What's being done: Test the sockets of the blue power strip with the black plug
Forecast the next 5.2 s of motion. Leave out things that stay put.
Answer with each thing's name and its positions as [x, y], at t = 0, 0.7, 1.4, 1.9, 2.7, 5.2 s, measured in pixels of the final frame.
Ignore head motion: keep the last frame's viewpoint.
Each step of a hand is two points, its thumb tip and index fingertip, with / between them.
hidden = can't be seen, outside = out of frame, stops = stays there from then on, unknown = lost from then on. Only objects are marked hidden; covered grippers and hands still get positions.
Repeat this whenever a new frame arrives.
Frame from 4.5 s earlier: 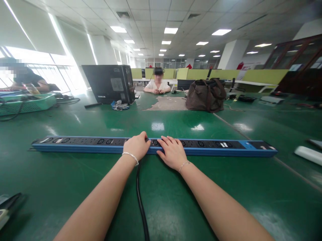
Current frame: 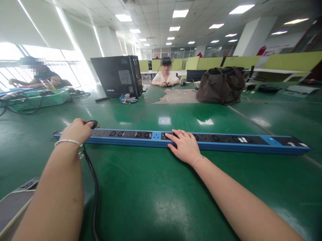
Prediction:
black plug with cable: [93, 124] [81, 128] [85, 129] [84, 130] [86, 131] [96, 122]
left hand: [93, 124]/[89, 127] [81, 127]/[78, 129] [89, 127]/[82, 128] [87, 128]/[80, 130] [90, 129]/[83, 130] [96, 119]/[93, 125]

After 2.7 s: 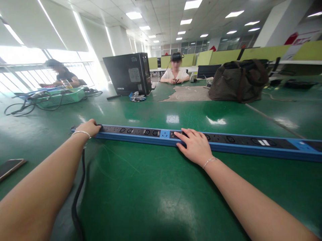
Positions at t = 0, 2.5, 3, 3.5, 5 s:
black plug with cable: [98, 127] [107, 119] [135, 129] [135, 130] [136, 131]
left hand: [102, 126]/[96, 127] [108, 116]/[105, 122] [137, 126]/[129, 131] [138, 129]/[134, 132] [140, 129]/[132, 134]

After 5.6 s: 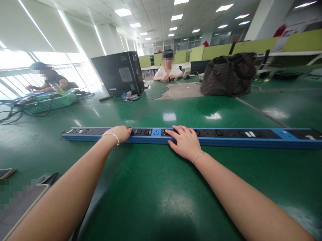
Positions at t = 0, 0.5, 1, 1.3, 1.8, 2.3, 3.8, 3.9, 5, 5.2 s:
black plug with cable: [128, 131] [129, 130] [129, 130] [128, 131] [128, 130] [119, 121] [154, 129] [155, 130] [156, 131] [158, 131]
left hand: [132, 129]/[126, 134] [132, 129]/[126, 134] [132, 129]/[125, 134] [130, 131]/[128, 133] [130, 129]/[126, 135] [117, 120]/[117, 126] [156, 128]/[151, 132] [157, 127]/[150, 132] [161, 129]/[155, 136] [163, 128]/[155, 142]

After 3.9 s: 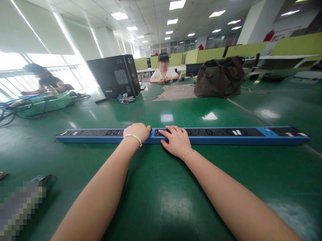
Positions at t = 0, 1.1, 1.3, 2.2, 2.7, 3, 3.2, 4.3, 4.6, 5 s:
left hand: [150, 128]/[144, 132] [154, 130]/[149, 136] [156, 128]/[149, 142] [147, 137]/[150, 142] [148, 160]/[140, 163] [152, 180]/[147, 178] [163, 173]/[160, 174] [145, 136]/[145, 129] stops
right hand: [162, 140]/[160, 132] [161, 143]/[157, 132] [161, 144]/[158, 133] [161, 138]/[156, 127] [149, 136]/[144, 129] stops

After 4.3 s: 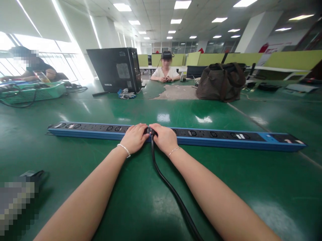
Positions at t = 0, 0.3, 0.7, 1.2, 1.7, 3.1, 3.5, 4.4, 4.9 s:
black plug with cable: [151, 131] [151, 130] [151, 131] [151, 131] [172, 119] [187, 131] [184, 133] stops
right hand: [153, 133]/[148, 126] [154, 133]/[149, 126] [154, 134]/[149, 126] [153, 132]/[149, 125] [170, 120]/[169, 113] [186, 131]/[181, 128] [184, 132]/[179, 132] [183, 137]/[178, 131] [182, 134]/[179, 130]

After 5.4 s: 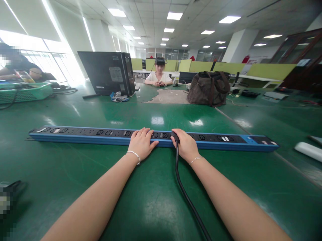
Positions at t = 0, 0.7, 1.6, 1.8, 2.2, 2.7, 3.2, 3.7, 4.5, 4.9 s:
black plug with cable: [175, 136] [179, 129] [216, 133] [215, 134] [214, 135] [213, 136] [212, 135] [213, 137] [215, 136] [215, 135]
right hand: [173, 137]/[171, 131] [179, 130]/[177, 124] [216, 133]/[215, 128] [215, 135]/[213, 129] [213, 138]/[210, 131] [213, 139]/[209, 132] [212, 138]/[208, 133] [212, 139]/[209, 132] [213, 136]/[211, 133] [213, 136]/[213, 133]

